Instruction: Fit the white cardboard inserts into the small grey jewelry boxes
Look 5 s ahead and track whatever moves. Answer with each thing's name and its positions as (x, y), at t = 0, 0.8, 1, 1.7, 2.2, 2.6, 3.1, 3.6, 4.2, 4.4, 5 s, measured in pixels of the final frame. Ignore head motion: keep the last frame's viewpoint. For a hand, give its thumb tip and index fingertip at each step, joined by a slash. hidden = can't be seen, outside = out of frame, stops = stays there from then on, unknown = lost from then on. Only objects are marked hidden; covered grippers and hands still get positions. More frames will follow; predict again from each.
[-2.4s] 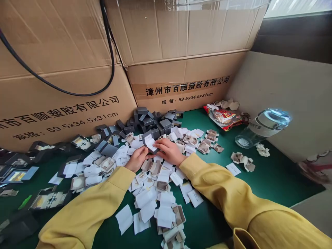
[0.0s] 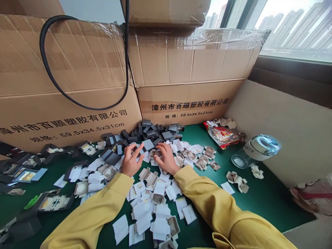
small grey jewelry box: hidden hidden (147, 124) (133, 136) (126, 211) (139, 178) (148, 155) (154, 162) stops
white cardboard insert: hidden hidden hidden hidden hidden (148, 166) (162, 149) (161, 156) (157, 162) stops
left hand: (142, 154)/(143, 144) (140, 130)/(136, 119) (148, 129)/(148, 119) (138, 139)/(142, 131) (130, 200)/(147, 202) unknown
right hand: (156, 156)/(156, 149) (160, 153)/(157, 153) (159, 154)/(156, 154) (132, 201)/(129, 194) (130, 199)/(133, 196) (151, 168)/(154, 166) (162, 156)/(165, 158) (163, 157)/(164, 157) (158, 163)/(161, 165) (159, 161)/(163, 165) (159, 162)/(161, 163)

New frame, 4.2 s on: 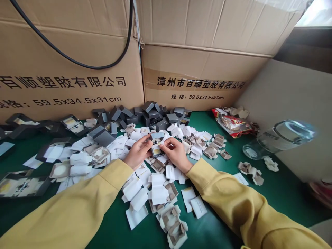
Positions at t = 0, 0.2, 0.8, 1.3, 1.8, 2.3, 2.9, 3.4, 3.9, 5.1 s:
left hand: (152, 141)/(155, 134) (153, 142)/(156, 134) (157, 146)/(155, 136) (154, 144)/(155, 136) (153, 141)/(155, 136) (154, 140)/(155, 135) (154, 141)/(156, 136) (155, 142)/(156, 137) (154, 143)/(156, 136) (151, 139)/(154, 136)
right hand: (161, 145)/(164, 148) (161, 143)/(166, 149) (162, 144)/(163, 147) (163, 143)/(162, 146) (162, 144)/(162, 145) (164, 146)/(159, 144) (161, 147)/(156, 142) (162, 146)/(157, 142) (161, 147)/(156, 141) (159, 148)/(155, 148)

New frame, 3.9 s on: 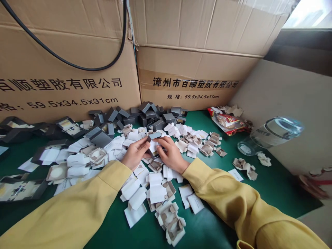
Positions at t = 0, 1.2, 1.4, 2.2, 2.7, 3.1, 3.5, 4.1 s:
small grey jewelry box: (155, 144) (152, 141) (152, 141) (153, 142) (154, 142) (142, 135) (139, 134) (144, 136)
white cardboard insert: (153, 146) (152, 142) (152, 142) (153, 145) (153, 145) (143, 136) (141, 135) (145, 138)
left hand: (151, 143)/(153, 136) (148, 139)/(151, 136) (148, 140)/(151, 136) (150, 142)/(152, 134) (151, 143)/(154, 135) (140, 134)/(145, 131) (135, 132)/(143, 131) (139, 134)/(145, 131)
right hand: (158, 147)/(153, 141) (156, 147)/(152, 147) (156, 147)/(152, 147) (156, 149)/(152, 141) (155, 150)/(151, 141) (159, 149)/(152, 143) (150, 161)/(145, 157) (148, 157)/(153, 154)

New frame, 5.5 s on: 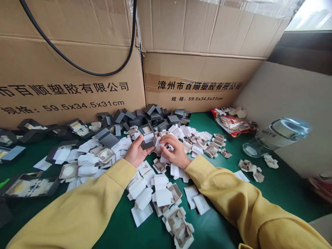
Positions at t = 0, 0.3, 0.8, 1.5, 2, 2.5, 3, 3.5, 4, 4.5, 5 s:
small grey jewelry box: (148, 137) (149, 139) (158, 149) (159, 147) (159, 147) (160, 148) (164, 151) (154, 149) (152, 147) (151, 146) (145, 143)
white cardboard insert: (149, 138) (150, 139) (157, 150) (158, 149) (159, 149) (160, 150) (163, 151) (155, 149) (153, 149) (152, 149) (146, 144)
white cardboard insert: (159, 144) (165, 138) hidden hidden hidden hidden hidden hidden hidden hidden hidden
left hand: (144, 135)/(151, 135) (146, 135)/(149, 137) (157, 142)/(158, 142) (156, 141)/(157, 139) (158, 143)/(158, 140) (159, 144)/(158, 139) (160, 148)/(161, 140) (156, 142)/(157, 139) (155, 140)/(157, 138) (155, 140)/(158, 137) (145, 135)/(150, 134)
right hand: (163, 146)/(160, 146) (166, 141)/(166, 130) (166, 143)/(161, 139) (164, 143)/(159, 142) (164, 143)/(158, 142) (165, 142)/(163, 144) (165, 142)/(165, 140) (164, 145)/(160, 139) (166, 143)/(164, 140) stops

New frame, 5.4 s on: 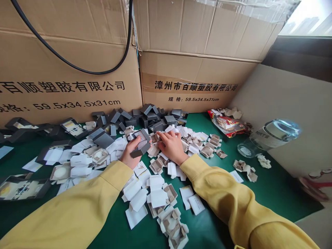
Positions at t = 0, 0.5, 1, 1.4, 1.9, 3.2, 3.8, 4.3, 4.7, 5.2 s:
small grey jewelry box: (141, 143) (141, 145) (140, 146) (140, 147) (144, 151) (139, 143) (140, 145) (144, 148) (143, 144) (147, 143)
white cardboard insert: (142, 145) (143, 147) (142, 148) (143, 149) (146, 152) (141, 144) (142, 147) (145, 150) (144, 147) hidden
white cardboard insert: hidden hidden hidden (163, 135) (159, 142) (155, 139) (155, 140) (156, 141) (159, 137) (152, 143)
left hand: (141, 136)/(145, 136) (142, 137)/(147, 136) (143, 138)/(149, 137) (142, 138)/(150, 135) (148, 142)/(152, 142) (141, 136)/(147, 133) (144, 138)/(149, 137) (146, 139)/(152, 139) (144, 137)/(147, 136) (142, 136)/(148, 130)
right hand: (161, 141)/(157, 134) (164, 137)/(163, 139) (165, 147)/(156, 139) (166, 137)/(163, 136) (162, 144)/(159, 137) (156, 146)/(155, 134) (154, 149)/(153, 135) (155, 147)/(155, 137) (160, 142)/(160, 132) (154, 151)/(154, 138)

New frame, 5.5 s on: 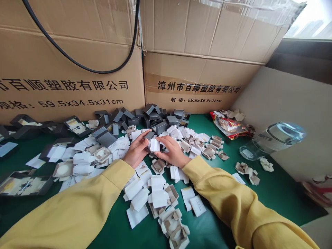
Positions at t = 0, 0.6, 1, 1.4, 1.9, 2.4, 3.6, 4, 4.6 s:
right hand: (155, 153)/(154, 140) (154, 150)/(155, 139) (154, 151)/(155, 147) (154, 153)/(154, 146) (155, 150)/(156, 141) (155, 147)/(153, 142) (154, 150)/(153, 152) (154, 150)/(155, 153) (155, 152)/(156, 154)

